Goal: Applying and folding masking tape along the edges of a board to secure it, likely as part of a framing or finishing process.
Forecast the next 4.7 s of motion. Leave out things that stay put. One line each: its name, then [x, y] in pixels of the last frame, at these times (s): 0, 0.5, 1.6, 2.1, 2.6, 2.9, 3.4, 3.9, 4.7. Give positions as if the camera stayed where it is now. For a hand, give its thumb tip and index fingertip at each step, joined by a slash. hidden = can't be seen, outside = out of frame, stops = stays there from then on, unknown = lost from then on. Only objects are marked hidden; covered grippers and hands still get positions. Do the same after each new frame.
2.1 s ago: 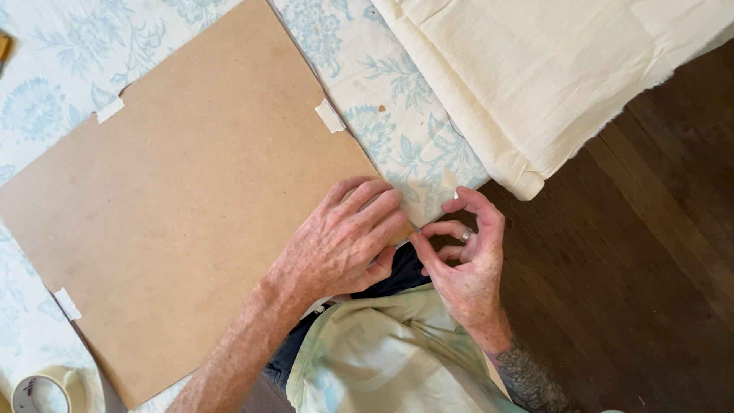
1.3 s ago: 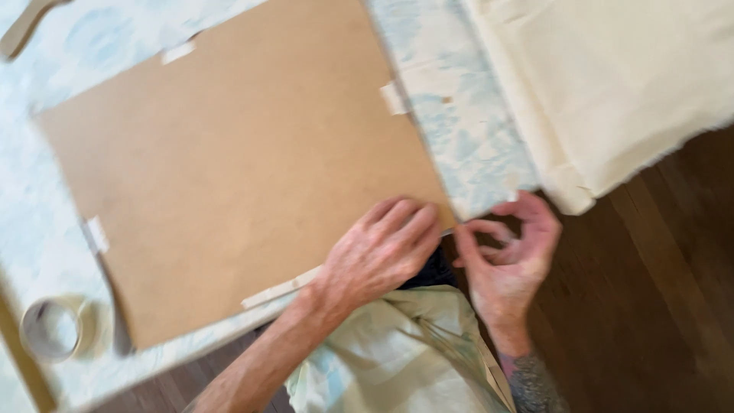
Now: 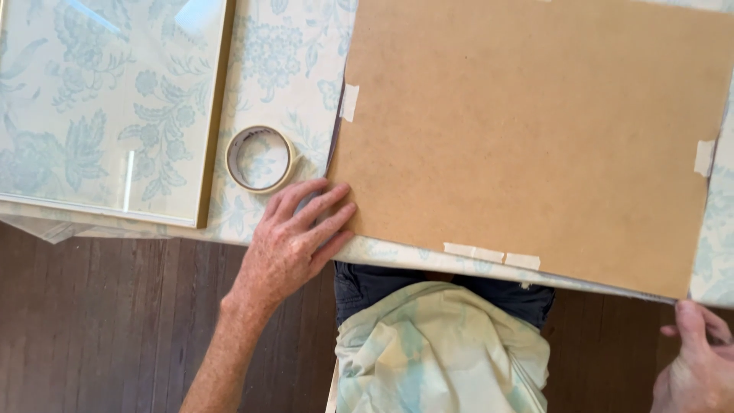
left hand: [351, 232]/[353, 207] [357, 233]/[359, 205] [320, 225]/[313, 197] [326, 220]/[323, 202] [553, 272]/[564, 261] [562, 274]/[571, 259] [562, 278]/[569, 259] [560, 273]/[564, 259] [559, 274]/[577, 258]

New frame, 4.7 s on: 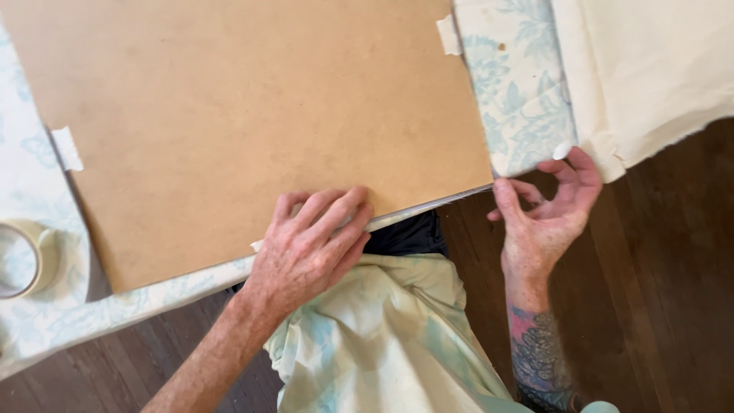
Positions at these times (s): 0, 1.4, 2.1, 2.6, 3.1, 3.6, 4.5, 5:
short strip of masking tape: [562, 150] [371, 233] [373, 230] stops
left hand: [364, 226]/[366, 206] [358, 235]/[349, 230] [345, 241]/[356, 236] [344, 238]/[352, 234] [342, 240]/[352, 234] [341, 241]/[352, 236] [342, 236]/[352, 233] [342, 236]/[354, 230]
right hand: [500, 180]/[568, 154] [385, 230]/[381, 233] [388, 230]/[382, 230] [386, 231]/[383, 229] [385, 230]/[382, 230] [390, 226]/[385, 225] [393, 226]/[386, 221] [393, 226]/[388, 220]

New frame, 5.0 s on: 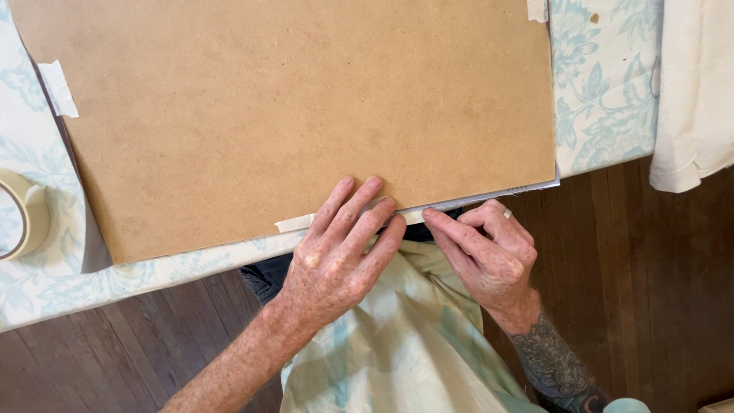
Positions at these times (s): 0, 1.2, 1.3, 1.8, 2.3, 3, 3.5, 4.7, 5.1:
left hand: [386, 228]/[397, 221] [399, 229]/[408, 211] [414, 221]/[407, 206] [413, 217]/[404, 207] [404, 211]/[405, 190] [395, 208]/[399, 196] [380, 209]/[386, 213] [383, 215]/[388, 219] [378, 215]/[387, 222]
right hand: [432, 216]/[431, 211] [434, 214]/[431, 209] [434, 213]/[432, 209] [433, 212]/[433, 205] [427, 206]/[431, 197] [422, 200]/[424, 196] [426, 201]/[430, 208] [423, 209]/[423, 206] [422, 210]/[425, 209]

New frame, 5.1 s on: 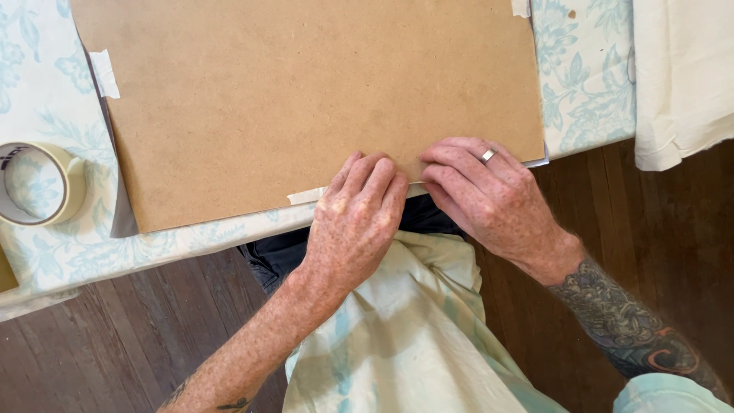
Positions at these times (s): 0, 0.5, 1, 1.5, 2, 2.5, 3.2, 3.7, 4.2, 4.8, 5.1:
left hand: [386, 180]/[394, 187] [380, 184]/[393, 192] [377, 188]/[389, 187] [378, 186]/[386, 181] [384, 170]/[385, 183] [385, 164]/[384, 162] [402, 182]/[404, 138] [396, 189]/[396, 153] [396, 195]/[391, 162] [391, 196]/[365, 179] [403, 194]/[362, 179]
right hand: [426, 175]/[429, 174] [427, 171]/[433, 176] [426, 176]/[440, 170] [420, 175]/[443, 165] [410, 185]/[437, 163] [415, 183]/[442, 171] [421, 184]/[453, 171] [429, 186]/[442, 180] [430, 186]/[442, 178] [426, 190]/[452, 182] [434, 187]/[451, 178]

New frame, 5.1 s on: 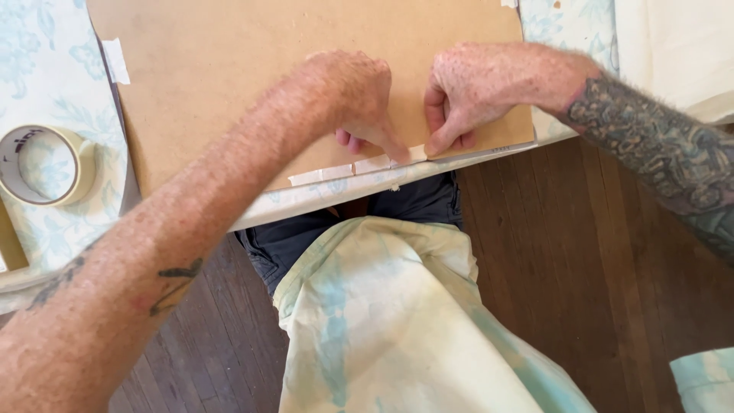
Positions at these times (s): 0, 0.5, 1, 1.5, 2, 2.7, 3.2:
left hand: [401, 164]/[361, 149] [384, 149]/[363, 150] [382, 156]/[369, 142] [377, 152]/[363, 135] [377, 148]/[366, 131] [382, 148]/[370, 128] [391, 149]/[367, 127]
right hand: [432, 156]/[448, 147] [429, 153]/[454, 148] [428, 153]/[457, 145] [397, 165]/[438, 144] [402, 171]/[400, 166] [430, 170]/[432, 162] [445, 155]/[445, 153]

